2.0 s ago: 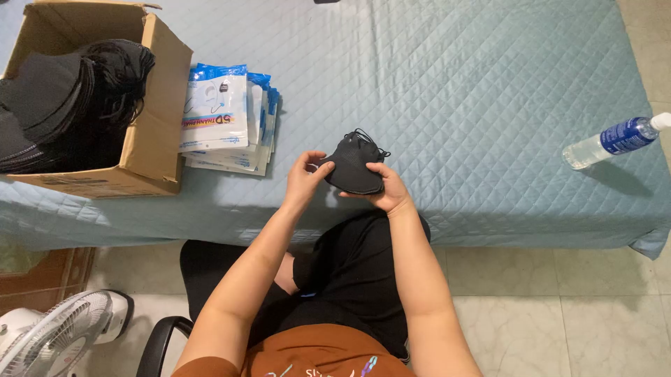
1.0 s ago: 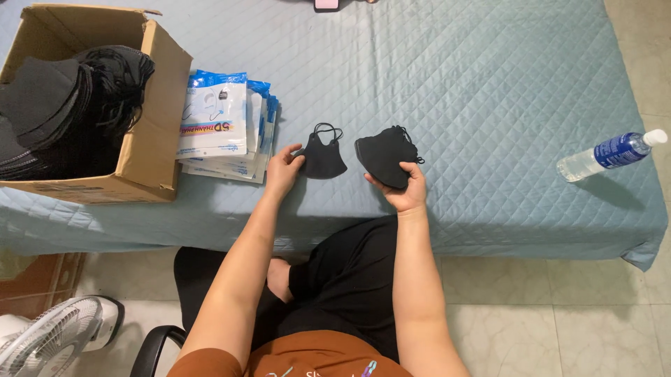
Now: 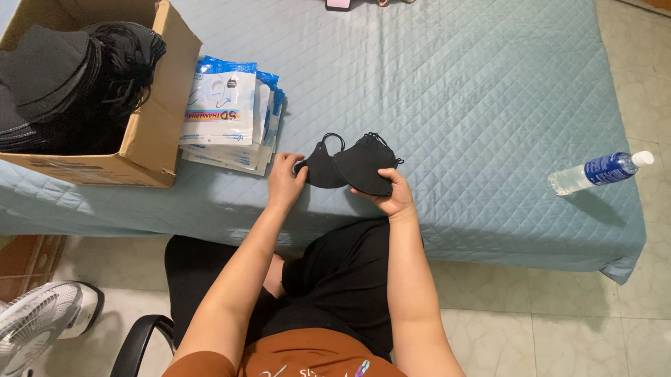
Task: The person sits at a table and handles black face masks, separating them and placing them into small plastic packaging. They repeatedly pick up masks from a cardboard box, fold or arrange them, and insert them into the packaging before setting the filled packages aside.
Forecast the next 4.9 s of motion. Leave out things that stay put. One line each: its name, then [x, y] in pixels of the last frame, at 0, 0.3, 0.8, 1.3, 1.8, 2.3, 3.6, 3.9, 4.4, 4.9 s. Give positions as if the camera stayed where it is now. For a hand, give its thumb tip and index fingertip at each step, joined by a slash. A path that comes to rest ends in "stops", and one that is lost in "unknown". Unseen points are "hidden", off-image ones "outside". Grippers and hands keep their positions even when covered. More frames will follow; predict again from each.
stack of black face masks: [366, 164] [360, 166] [359, 169] [387, 156] [386, 158] [373, 161] [354, 166] [355, 169] [361, 168] [382, 154]
black face mask: hidden hidden [352, 169] [333, 145] [329, 167] [325, 169] [319, 155] [319, 155] hidden hidden
black face mask: hidden hidden hidden hidden hidden hidden hidden [349, 169] [340, 160] [321, 160]
left hand: [305, 168]/[303, 158] [319, 159]/[318, 155] [331, 164]/[327, 164] [311, 144]/[311, 140] [312, 163]/[311, 154] [307, 166]/[303, 159] [322, 166]/[319, 155] [331, 171]/[324, 162] [315, 159]/[315, 159] [303, 161]/[301, 150]
right hand: [380, 170]/[367, 161] [373, 170]/[360, 162] [367, 169]/[358, 163] [395, 160]/[388, 158] [395, 162]/[388, 160] [381, 165]/[375, 162] [359, 173]/[357, 164] [357, 173]/[357, 164] [358, 172]/[356, 162] [388, 159]/[385, 159]

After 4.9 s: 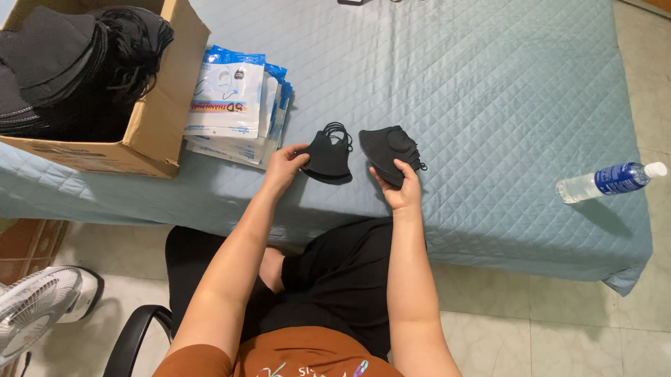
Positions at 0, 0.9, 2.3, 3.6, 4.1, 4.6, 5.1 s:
stack of black face masks: [389, 153] [372, 156] [384, 155] [367, 159] [360, 167] [378, 162] [386, 158]
black face mask: [387, 152] [369, 156] [331, 141] [321, 154] [321, 154] hidden hidden
black face mask: hidden hidden hidden hidden [350, 166] [335, 155] [330, 156]
left hand: [308, 156]/[307, 145] [308, 154]/[300, 147] [309, 143]/[310, 141] [305, 154]/[300, 150] [329, 163]/[324, 159] [318, 156]/[316, 155] [313, 156]/[312, 146]
right hand: [395, 157]/[392, 158] [385, 162]/[378, 160] [390, 157]/[387, 158] [378, 164]/[373, 162] [363, 171]/[361, 162] [373, 162]/[370, 157] [391, 157]/[386, 158]

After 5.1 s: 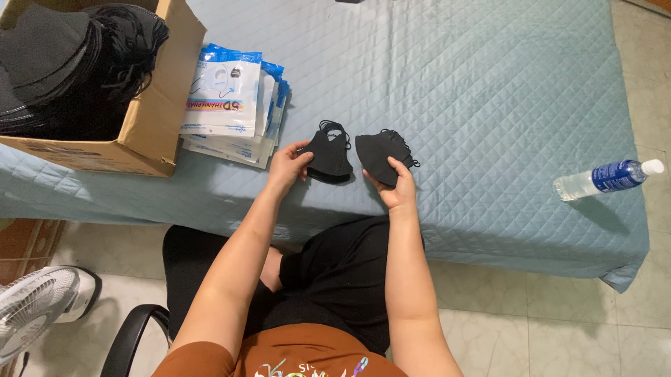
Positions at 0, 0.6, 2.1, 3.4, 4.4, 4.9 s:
stack of black face masks: [384, 156] [378, 157] [360, 165] [381, 157] [374, 159] [361, 162]
black face mask: [328, 155] [326, 159] [319, 141] hidden hidden hidden
black face mask: hidden hidden [349, 167] [323, 154] [324, 156] [318, 150]
left hand: [311, 155]/[309, 145] [310, 158]/[308, 147] [330, 160]/[324, 153] [308, 155]/[307, 148] stops
right hand: [388, 155]/[384, 156] [385, 157]/[380, 158] [358, 166]/[357, 159] [388, 155]/[383, 155] [382, 157]/[376, 159] [365, 162]/[364, 157]

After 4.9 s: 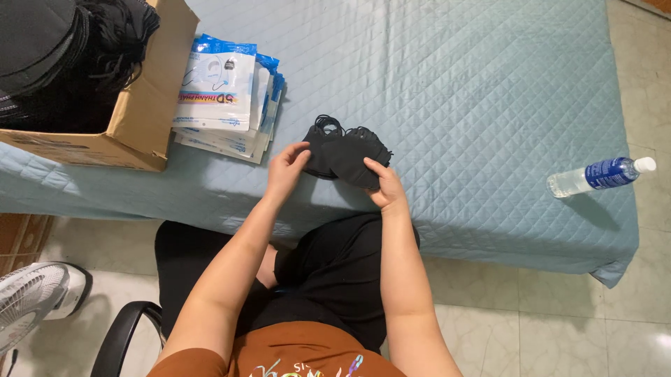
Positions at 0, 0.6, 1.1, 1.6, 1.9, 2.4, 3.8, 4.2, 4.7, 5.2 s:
stack of black face masks: [359, 158] [364, 161] [380, 154] [375, 156] [368, 157] [362, 156] [354, 164] [373, 154] [375, 153] [365, 156]
black face mask: hidden [346, 159] [322, 147] [322, 152] [321, 152] [314, 146] [314, 146] hidden hidden hidden
black face mask: hidden hidden hidden hidden hidden hidden [340, 159] [326, 129] [321, 150] [319, 153]
left hand: [307, 152]/[308, 143] [321, 157]/[319, 153] [303, 146]/[302, 139] [302, 150]/[301, 142] [303, 150]/[301, 141] [296, 146]/[292, 140] [318, 155]/[316, 159] [304, 134]/[304, 126] [301, 149]/[300, 139] [302, 150]/[300, 140]
right hand: [363, 158]/[362, 153] [364, 156]/[363, 151] [384, 150]/[382, 153] [380, 152]/[377, 155] [380, 150]/[372, 154] [370, 153]/[364, 150] [355, 158]/[350, 157] [378, 150]/[372, 151] [384, 149]/[377, 154] [383, 146]/[372, 152]

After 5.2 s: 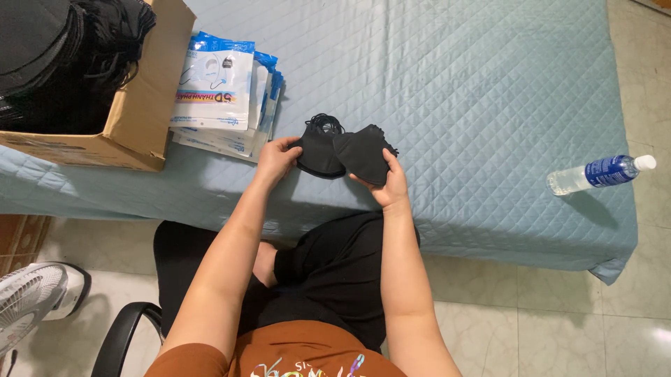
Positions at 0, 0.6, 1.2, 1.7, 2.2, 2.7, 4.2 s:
stack of black face masks: [364, 155] [359, 155] [353, 160] [365, 160] [380, 150] [374, 151] [355, 157]
black face mask: hidden hidden [344, 160] [336, 155] [318, 142] stops
left hand: [300, 150]/[299, 140] [292, 147]/[290, 140] [320, 157]/[314, 154] [310, 148]/[310, 143] [298, 144]/[296, 137] [297, 149]/[296, 139] [317, 153]/[312, 138]
right hand: [382, 146]/[371, 152] [372, 148]/[360, 153] [358, 157]/[352, 152] [365, 154]/[362, 150] [388, 147]/[384, 150] [385, 147]/[378, 151] [361, 153]/[358, 150]

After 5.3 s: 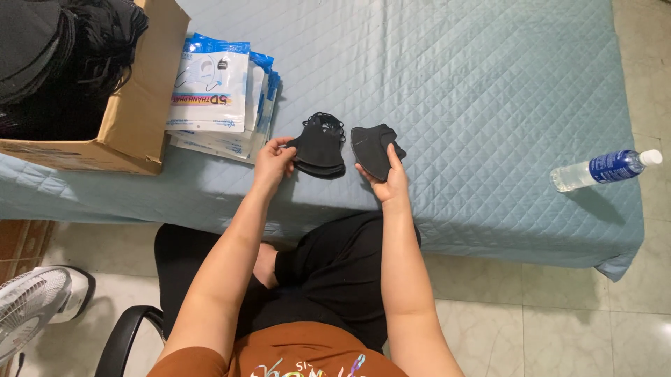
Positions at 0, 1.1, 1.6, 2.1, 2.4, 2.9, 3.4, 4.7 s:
stack of black face masks: [375, 150] [365, 157] [362, 162] [364, 165] [366, 168] [372, 172] [370, 175] [362, 176]
left hand: [294, 148]/[292, 141] [285, 236]/[280, 243] [294, 241]/[288, 246] [230, 265]/[227, 266] [223, 276]/[220, 274] [229, 284]/[225, 281] [230, 292]/[226, 285] [278, 257]/[272, 250]
right hand: [388, 142]/[378, 149] [379, 147]/[370, 151] [376, 151]/[366, 155] [377, 154]/[367, 157] [378, 158]/[367, 159] [386, 162]/[374, 164] [383, 164]/[371, 166] [374, 177]/[365, 171]

